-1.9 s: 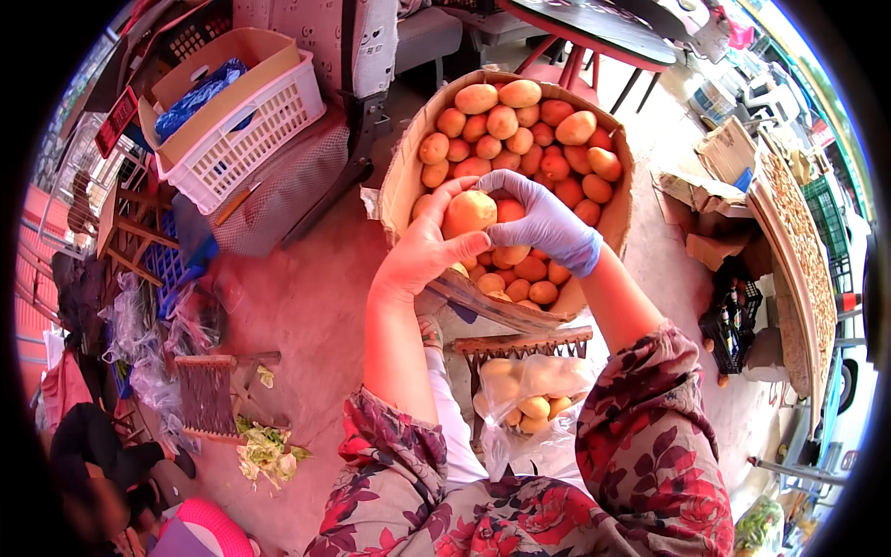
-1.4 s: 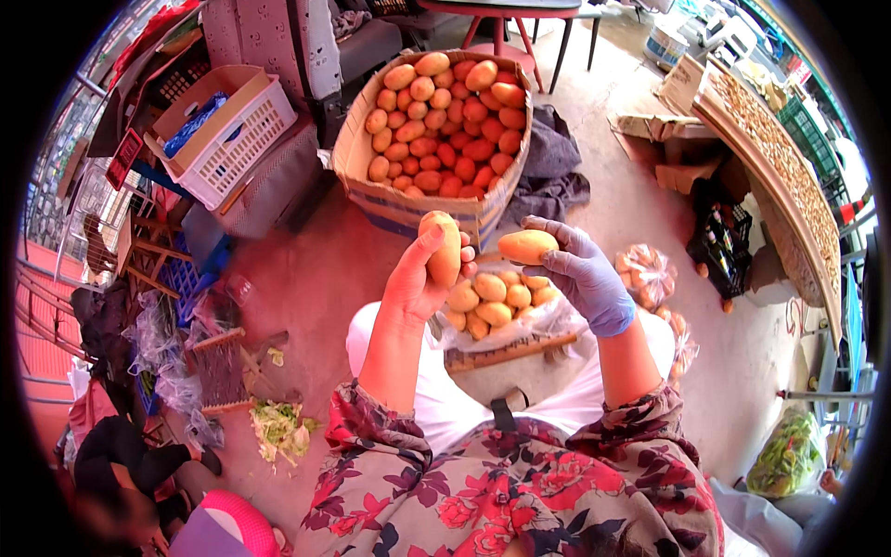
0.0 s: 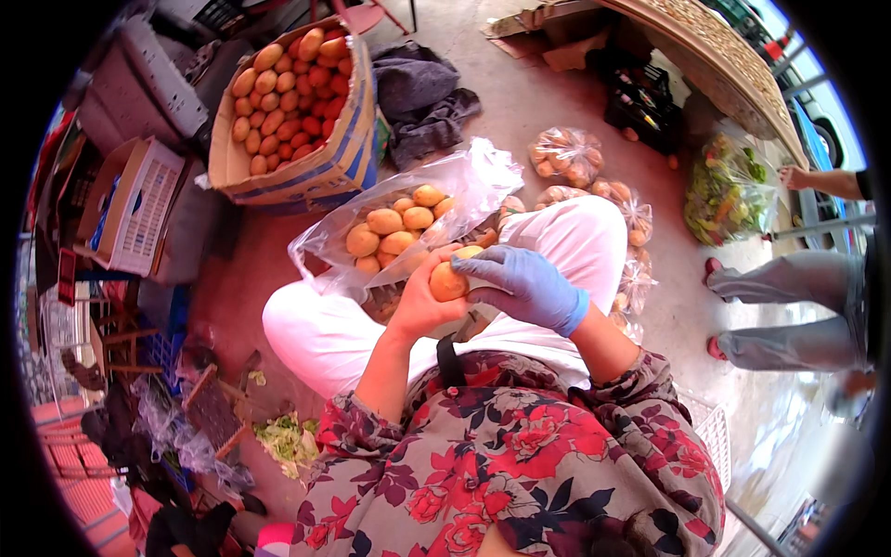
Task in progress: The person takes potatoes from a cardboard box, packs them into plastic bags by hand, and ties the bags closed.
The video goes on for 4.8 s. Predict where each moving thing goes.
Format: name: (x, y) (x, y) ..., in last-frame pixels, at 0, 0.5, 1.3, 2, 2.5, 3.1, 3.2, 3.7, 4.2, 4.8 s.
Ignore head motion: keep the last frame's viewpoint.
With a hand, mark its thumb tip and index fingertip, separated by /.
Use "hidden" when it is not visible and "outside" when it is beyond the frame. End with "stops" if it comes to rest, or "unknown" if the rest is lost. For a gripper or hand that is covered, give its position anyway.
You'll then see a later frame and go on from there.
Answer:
clear plastic bag of potatoes: (401, 227) (401, 227) (401, 227) (401, 227) (401, 227) (405, 231) (403, 230) (409, 246) stops
long yellow potato: (448, 281) (468, 273) (430, 272) (418, 263) (445, 268) (375, 249) (381, 260) (381, 260) hidden hidden
small oval potato: (469, 255) (466, 259) (461, 264) (467, 250) (474, 307) (407, 268) (411, 273) (407, 259) (407, 259) hidden
left hand: (470, 302)/(463, 256) (479, 299)/(483, 264) (399, 245)/(435, 238) (430, 267)/(413, 247) (440, 266)/(439, 250) (404, 299)/(406, 300) (401, 298)/(404, 299) (398, 293)/(402, 293) (397, 287)/(397, 285) (356, 218)/(346, 203)
right hand: (478, 297)/(463, 265) (489, 292)/(489, 272) (465, 270)/(451, 247) (482, 227)/(455, 238) (449, 294)/(446, 272) (388, 268)/(402, 253) (395, 273)/(410, 260) (442, 225)/(440, 218) (450, 204)/(449, 194) (369, 196)/(361, 193)

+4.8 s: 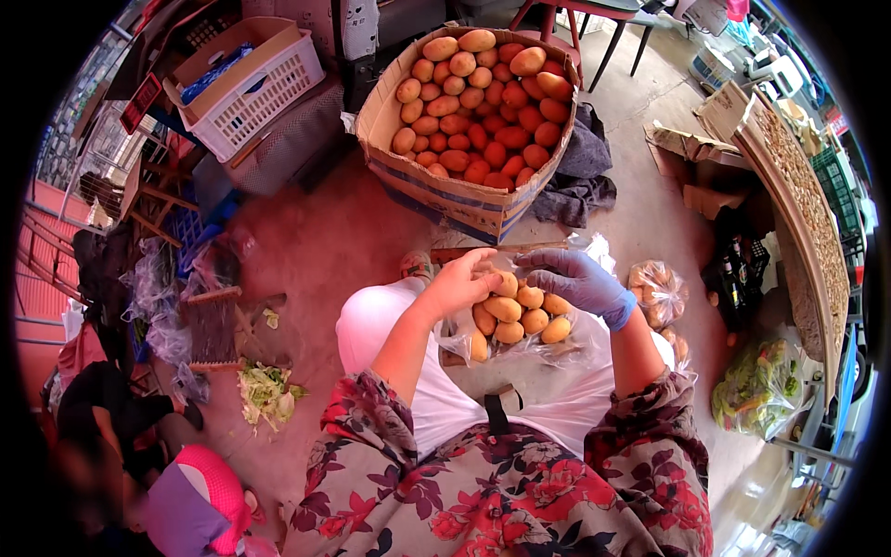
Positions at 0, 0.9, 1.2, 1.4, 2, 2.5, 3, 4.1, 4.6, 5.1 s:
oblong yellow potato: hidden hidden hidden hidden hidden (453, 127) (557, 221) (493, 315) (517, 339) (523, 332)
plump brownish potato: hidden hidden hidden hidden (453, 196) (459, 141) (512, 232) (520, 363) (535, 379) (539, 377)
left hand: (500, 274)/(491, 248) (357, 104)/(358, 102) (374, 97)/(375, 95) (371, 97)/(373, 95) (363, 98)/(364, 96) (353, 107)/(353, 104) (460, 188)/(469, 160) (500, 316)/(491, 297) (531, 339)/(509, 313) (536, 332)/(525, 314)
right hand: (538, 276)/(525, 261) (468, 182)/(479, 176) (474, 170)/(487, 162) (488, 175)/(493, 171) (456, 201)/(464, 185) (450, 129)/(448, 134) (591, 208)/(536, 197) (543, 375)/(516, 380) (545, 395)/(527, 378) (550, 394)/(530, 387)

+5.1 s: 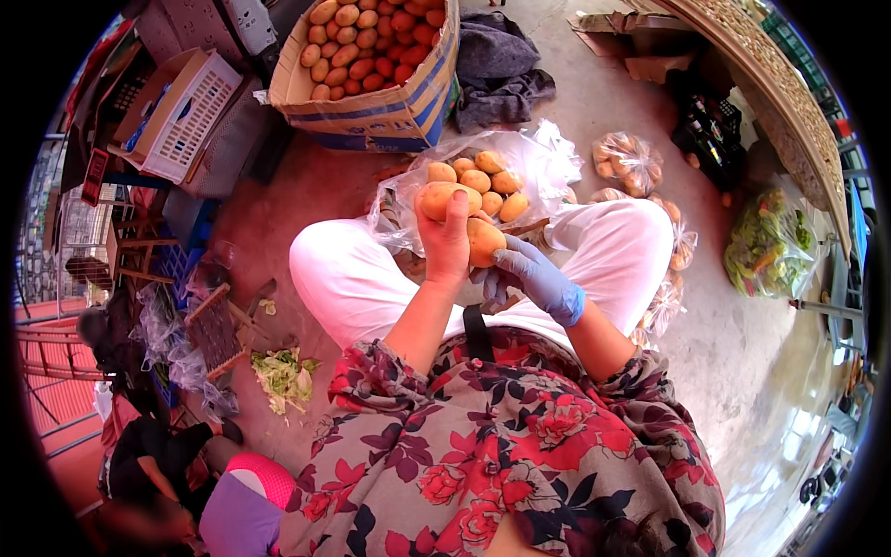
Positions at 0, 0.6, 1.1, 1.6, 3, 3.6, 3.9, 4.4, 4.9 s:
oblong yellow potato: (448, 202) (444, 197) (442, 196) (441, 196) (461, 246) (466, 259) (465, 256) (448, 241) (435, 232)
plump brownish potato: (482, 242) (478, 236) (475, 236) (478, 237) (450, 222) (459, 233) (463, 238) (471, 247) (481, 239)
left hand: (457, 194)/(448, 187) (453, 189)/(440, 183) (453, 188)/(440, 183) (464, 190)/(436, 181) (472, 269)/(473, 228) (469, 272)/(490, 247) (469, 267)/(489, 233) (429, 235)/(480, 219) (411, 215)/(460, 212)
right hand: (498, 256)/(478, 256) (492, 251)/(470, 247) (491, 251)/(470, 249) (483, 251)/(469, 230) (494, 270)/(489, 221) (484, 289)/(478, 243) (483, 295)/(490, 261) (480, 281)/(492, 207) (485, 265)/(485, 209)

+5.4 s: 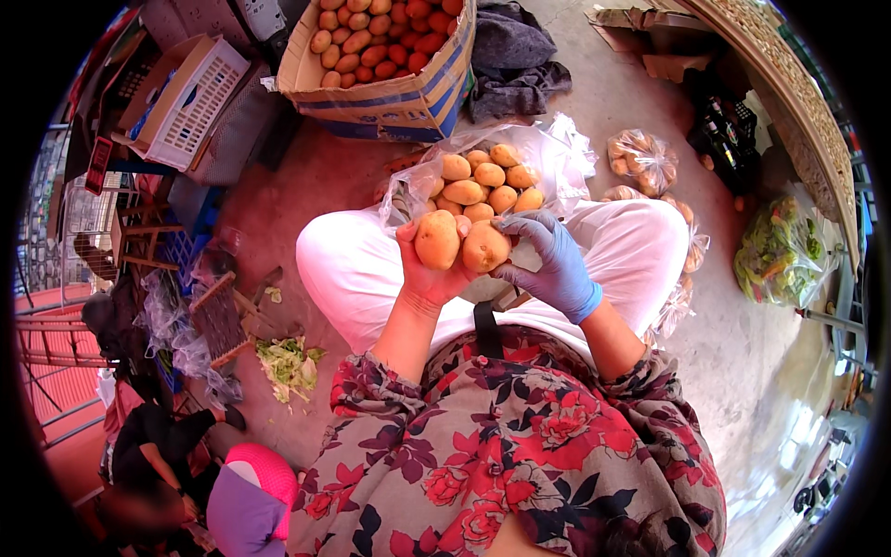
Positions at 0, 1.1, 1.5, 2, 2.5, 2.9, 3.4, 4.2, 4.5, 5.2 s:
oblong yellow potato: (437, 240) (459, 236) (467, 236) (459, 228) (456, 237) (471, 241) (451, 224) (460, 240) stops
plump brownish potato: (484, 248) (492, 249) (494, 253) (494, 241) (496, 235) (499, 241) (492, 234) (504, 233) (506, 234) (497, 227)
left hand: (410, 220)/(456, 222) (437, 212)/(481, 220) (446, 209)/(485, 215) (437, 203)/(482, 208) (434, 214)/(478, 214) (464, 221)/(487, 221) (437, 201)/(485, 212) (440, 213)/(499, 216) (439, 219)/(488, 214) (447, 217)/(484, 211)
right hand: (497, 272)/(503, 228) (503, 277)/(503, 248) (500, 276)/(509, 257) (498, 269)/(507, 221) (514, 253)/(512, 213) (508, 260)/(511, 240) (518, 259)/(524, 208) (516, 253)/(507, 204) (507, 260)/(509, 203) (510, 243)/(507, 210)

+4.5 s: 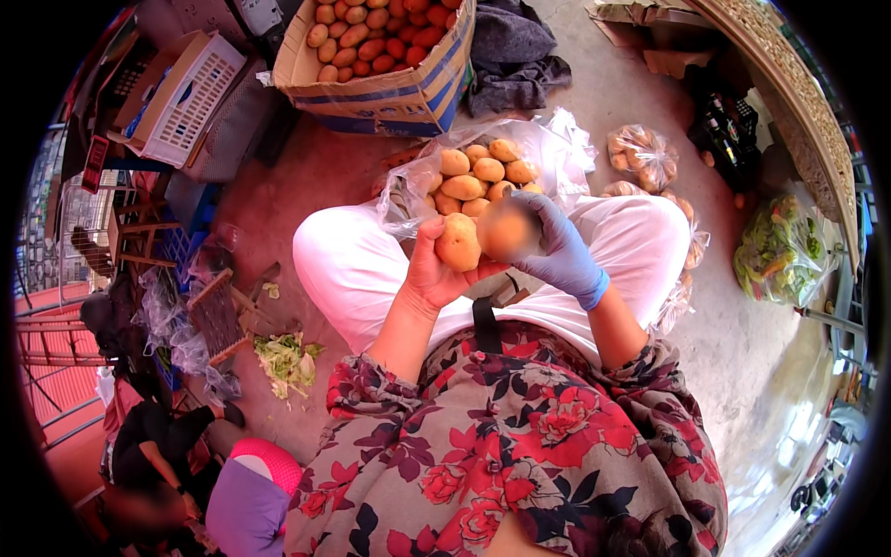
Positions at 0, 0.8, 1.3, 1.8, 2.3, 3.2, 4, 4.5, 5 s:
clear plastic bag of potatoes: (473, 180) (473, 180) (473, 180) (468, 187) (477, 191) (489, 200) (482, 198) (476, 194) (476, 191)
oblong yellow potato: (457, 242) (462, 237) (445, 224) hidden hidden hidden hidden hidden hidden
plump brownish potato: (505, 231) (497, 223) (527, 179) (516, 175) hidden hidden hidden hidden hidden
pair of large potatoes: hidden hidden hidden hidden hidden outside outside outside (463, 198)
left hand: (438, 215)/(488, 210) (446, 214)/(483, 207) (496, 235)/(490, 210) (476, 247)/(474, 243) (474, 238)/(474, 234) (493, 220)/(492, 222) (495, 235)/(494, 239) (490, 229)/(487, 233) (485, 272)/(484, 273)
right hand: (506, 257)/(509, 200) (510, 240)/(507, 206) (521, 188)/(508, 175) (515, 207)/(501, 175) (519, 215)/(523, 174) outside (418, 4)/outside outside (481, 228)/(479, 193)

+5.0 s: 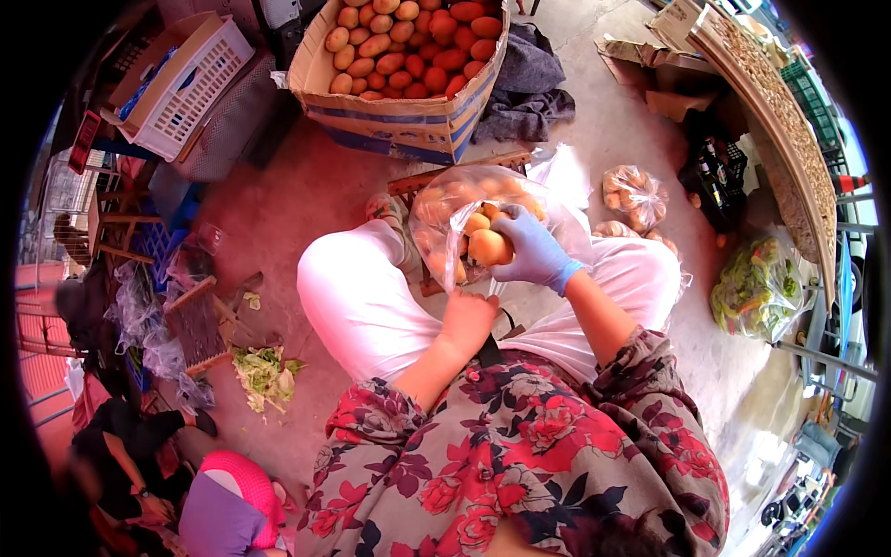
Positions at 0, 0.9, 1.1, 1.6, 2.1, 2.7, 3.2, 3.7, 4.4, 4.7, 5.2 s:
clear plastic bag of potatoes: (484, 226) (483, 226) (483, 229) (498, 227) (498, 234) (484, 243) (480, 219) (484, 218) (482, 222) (484, 220) (489, 208)
pair of large potatoes: (491, 244) (539, 231) (539, 231) (539, 231) (539, 231) hidden hidden hidden hidden hidden hidden
left hand: (487, 306)/(486, 308) (454, 248)/(448, 235) (411, 227)/(391, 202) (373, 185)/(383, 200) (418, 184)/(438, 171) (518, 196)/(504, 222) (423, 208)/(430, 212) (428, 220)/(421, 221) (472, 225)/(468, 230) (438, 201)/(442, 213) (477, 230)/(471, 226)
right hand: (493, 266)/(492, 231) (560, 234)/(563, 233) (577, 195)/(561, 196) (600, 159)/(572, 152) (564, 167)/(536, 153) (490, 230)/(484, 239) (549, 193)/(546, 207) (541, 196)/(542, 203) (526, 195)/(520, 208) (539, 189)/(526, 191) (479, 239)/(485, 236)

